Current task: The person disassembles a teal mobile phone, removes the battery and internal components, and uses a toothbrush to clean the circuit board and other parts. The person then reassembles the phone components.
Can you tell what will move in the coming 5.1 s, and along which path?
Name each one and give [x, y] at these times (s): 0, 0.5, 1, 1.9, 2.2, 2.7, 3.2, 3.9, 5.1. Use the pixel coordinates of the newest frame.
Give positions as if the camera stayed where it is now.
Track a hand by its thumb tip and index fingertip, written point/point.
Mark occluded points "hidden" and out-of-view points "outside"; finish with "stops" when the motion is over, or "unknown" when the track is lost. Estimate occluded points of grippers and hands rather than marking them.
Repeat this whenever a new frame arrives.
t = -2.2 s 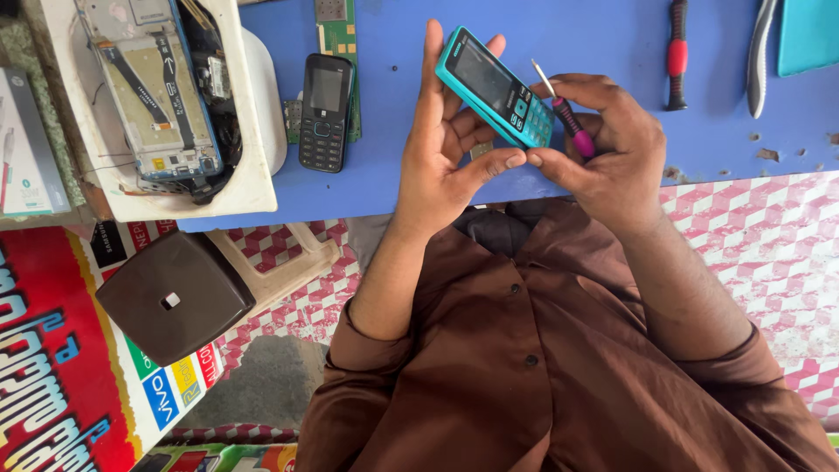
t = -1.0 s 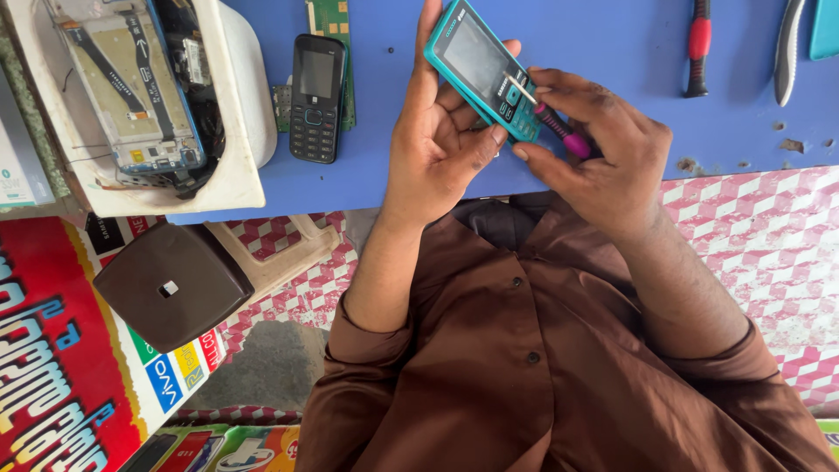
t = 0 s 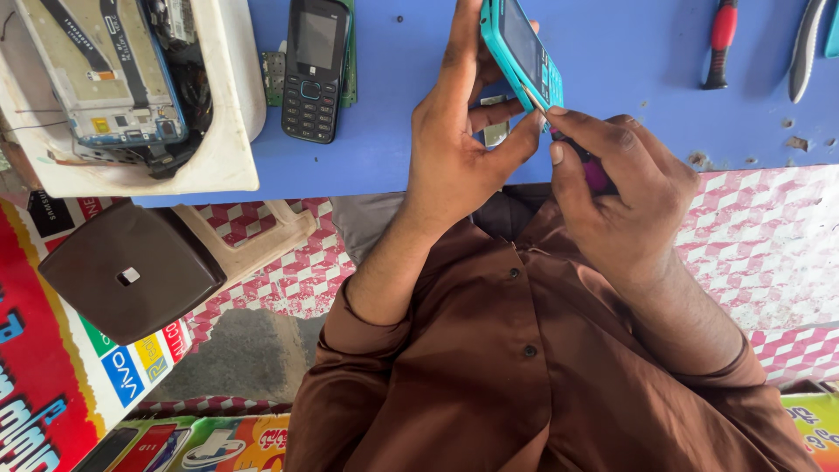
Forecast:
teal phone front housing with keypad: [527, 55] [523, 55] [524, 61] [662, 78] stops
teal phone inner frame: [506, 63] [501, 62] [503, 65] [466, 63] [449, 51] [454, 35] [478, 4] outside outside
pink and black screwdriver: [570, 144] [571, 163] [590, 152] [572, 23] [774, 57] [775, 73] outside [788, 6] [788, 6]
small white card: [496, 132] [496, 132] [496, 132] [496, 132] [496, 132] [496, 132] [496, 132] [496, 132] [520, 140]
left hand: [542, 115]/[467, 5] [537, 105]/[472, 9] [542, 114]/[485, 8] [541, 106]/outside [510, 100]/outside [480, 70]/[447, 3] [501, 39]/outside [519, 125]/[495, 76] [544, 209]/[521, 168]
right hand: [559, 139]/[563, 110] [555, 142]/[560, 119] [570, 130]/[573, 115] [607, 28]/[606, 45] outside/[805, 43] [793, 83]/[812, 31] [787, 80]/[809, 15] [796, 66]/[830, 13] [823, 96]/[818, 77]

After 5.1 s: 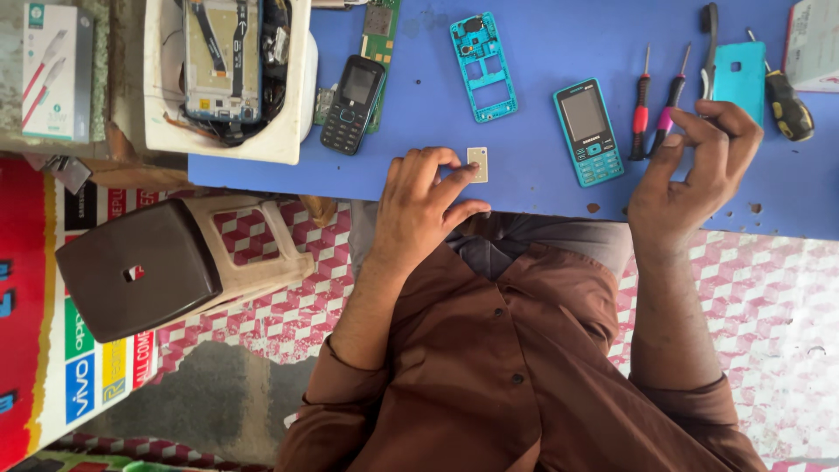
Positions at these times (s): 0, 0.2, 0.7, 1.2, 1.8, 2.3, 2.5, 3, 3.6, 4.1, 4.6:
teal phone front housing with keypad: [589, 132] [589, 132] [589, 132] [589, 132] [589, 132] [578, 116] [579, 115] [607, 88] [586, 118] [573, 112] [584, 115]
phone circuit board with screen: hidden hidden hidden hidden hidden hidden hidden [588, 73] [580, 106] [576, 97] [589, 103]
small white card: [477, 164] [468, 175] [464, 181] [437, 158] [403, 130] stops
left hand: [489, 210]/[472, 173] [474, 200]/[463, 184] [480, 222]/[471, 176] [432, 169]/[424, 154] [419, 139]/[406, 126] [412, 130]/[400, 122] [408, 133]/[394, 125] [405, 132]/[391, 123] [556, 139]/[546, 70] [572, 167]/[551, 74] [564, 155]/[554, 79]
right hand: [677, 136]/[671, 123] [679, 134]/[672, 125] [675, 144]/[668, 134] [664, 139]/[649, 143] [653, 143]/[658, 141] [544, 132]/[576, 78] [561, 124]/[577, 79] [594, 90]/[608, 53] [595, 111]/[593, 81] [586, 128]/[593, 72] [585, 134]/[611, 72]

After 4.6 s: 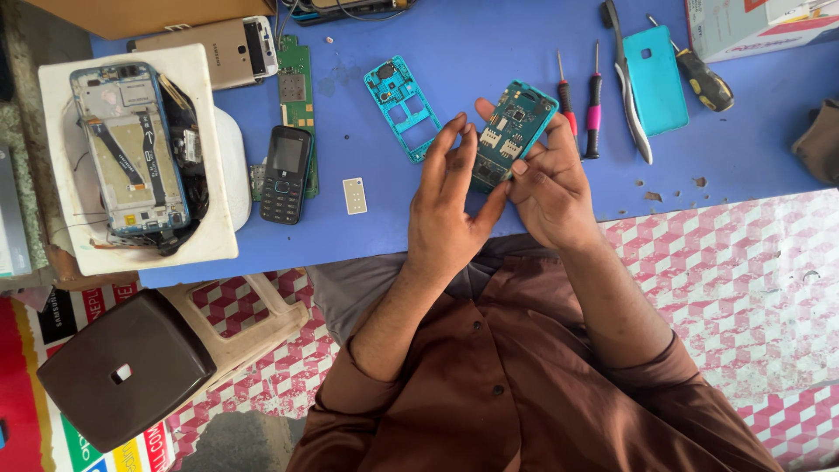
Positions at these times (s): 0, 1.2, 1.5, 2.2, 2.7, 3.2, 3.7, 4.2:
teal phone front housing with keypad: [516, 135] [519, 139] [517, 136] [533, 129] [545, 132] [536, 144] [534, 145] [524, 135]
phone circuit board with screen: [511, 134] [483, 136] [470, 132] [502, 157] [507, 156] [500, 166] [456, 150] [450, 155]
left hand: [506, 183]/[471, 123] [461, 165]/[450, 157] [450, 164]/[439, 158] [492, 191]/[487, 191] [502, 190]/[477, 160] [490, 179]/[481, 157] [451, 166]/[446, 135] [452, 174]/[439, 145]
right hand: [516, 164]/[522, 101] [509, 159]/[522, 99] [513, 158]/[523, 104] [542, 145]/[531, 102] [531, 145]/[539, 112] [519, 149]/[530, 117] [536, 135]/[531, 112] [521, 135]/[566, 66]

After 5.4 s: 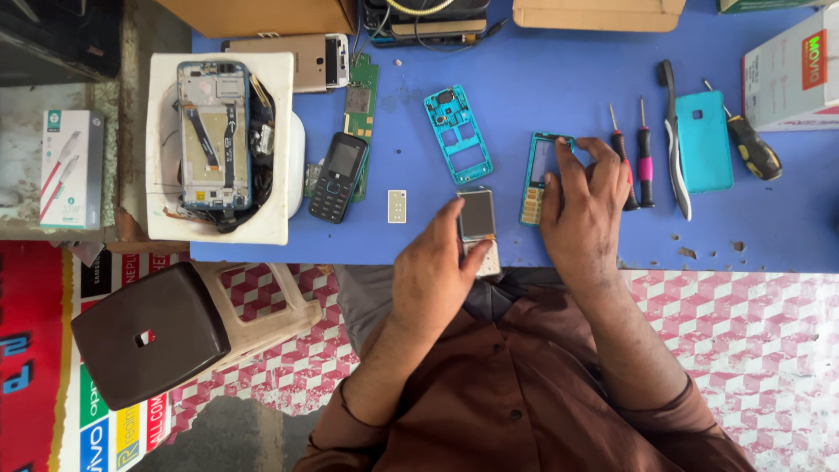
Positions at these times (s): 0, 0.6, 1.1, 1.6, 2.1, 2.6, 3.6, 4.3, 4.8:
teal phone front housing with keypad: [543, 178] [550, 149] stops
phone circuit board with screen: [478, 232] [487, 185] [491, 171] [491, 171] [491, 171] [491, 171] [486, 188] [498, 176] [499, 194]
grey and white toothbrush: [673, 139] [673, 139] [673, 139] [673, 139] [673, 139] [673, 139] [671, 160] [602, 187] [617, 138]
left hand: [491, 244]/[458, 200] [477, 202]/[474, 173] [480, 204]/[474, 188] [491, 210]/[487, 203] [491, 216]/[486, 208] [482, 215]/[477, 200] [547, 261]/[545, 215] [500, 215]/[495, 179] [485, 221]/[494, 196]
right hand: [551, 178]/[562, 142] [550, 181]/[548, 168] [499, 195]/[499, 180] [509, 380]/[521, 404] [526, 320]/[514, 338] [683, 221]/[682, 193] [708, 213]/[712, 187] [602, 223]/[590, 218] [598, 176]/[587, 165]

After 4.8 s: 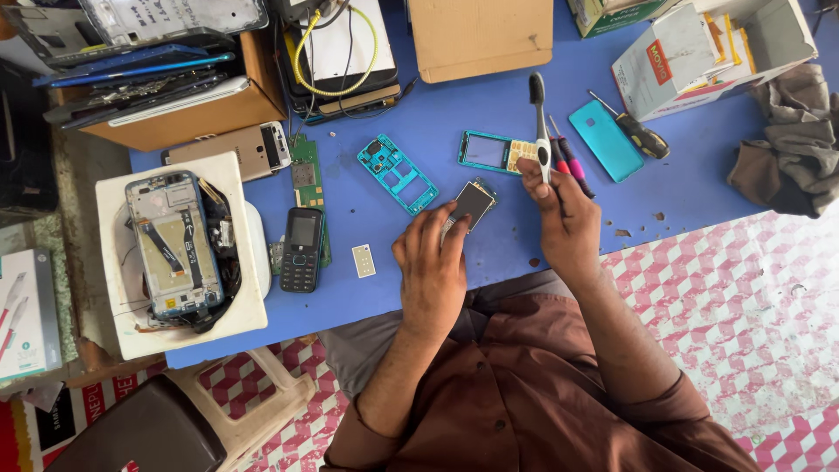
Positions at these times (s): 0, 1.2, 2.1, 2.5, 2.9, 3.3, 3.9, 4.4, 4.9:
grey and white toothbrush: [543, 147] [558, 161] [550, 148] [511, 207] [510, 216] [497, 226] [496, 228] [482, 227] [485, 229]
left hand: [460, 242]/[462, 219] [483, 244]/[462, 205] [473, 231]/[458, 189] [444, 234]/[450, 207] [449, 220]/[451, 213] [446, 220]/[445, 216] [446, 233]/[440, 193] [445, 238]/[435, 174] [450, 242]/[432, 162]
right hand: [541, 179]/[529, 174] [554, 186]/[544, 172] [538, 172]/[552, 132] [526, 233]/[511, 199] [524, 237]/[509, 217] [521, 244]/[503, 219] [512, 245]/[499, 224] [506, 248]/[483, 223] [506, 252]/[484, 225]

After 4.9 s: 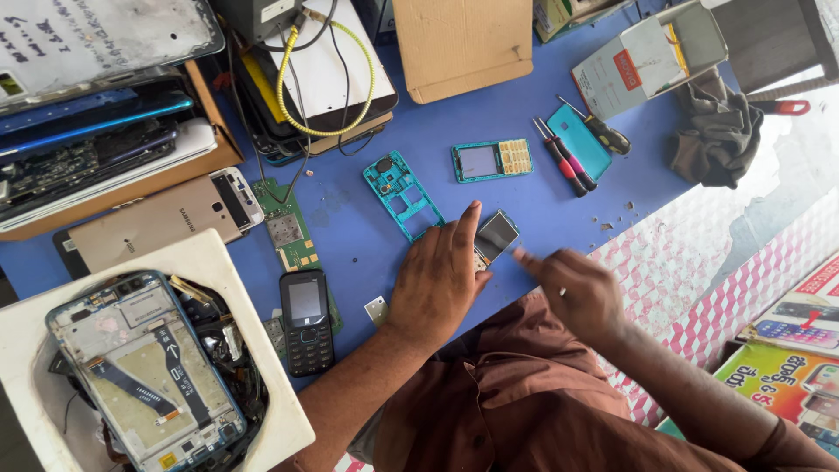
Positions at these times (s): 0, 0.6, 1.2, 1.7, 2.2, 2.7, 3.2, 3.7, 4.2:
grey and white toothbrush: [524, 258] [532, 249] [524, 268] [537, 250] [535, 237] [533, 250] [529, 269] [526, 275] [517, 266]
left hand: [489, 277]/[473, 201] [487, 276]/[475, 206] [485, 275]/[478, 224] [488, 276]/[479, 239] [488, 272]/[477, 242] [493, 276]/[475, 243] [489, 268]/[472, 250] [488, 270]/[474, 228] [484, 272]/[471, 211]
right hand: [538, 273]/[517, 252] [544, 268]/[528, 247] [542, 278]/[526, 260] [545, 265]/[533, 250] [538, 262]/[524, 243] [545, 268]/[532, 246] [540, 275]/[531, 261] [534, 284]/[527, 266] [531, 277]/[516, 257]

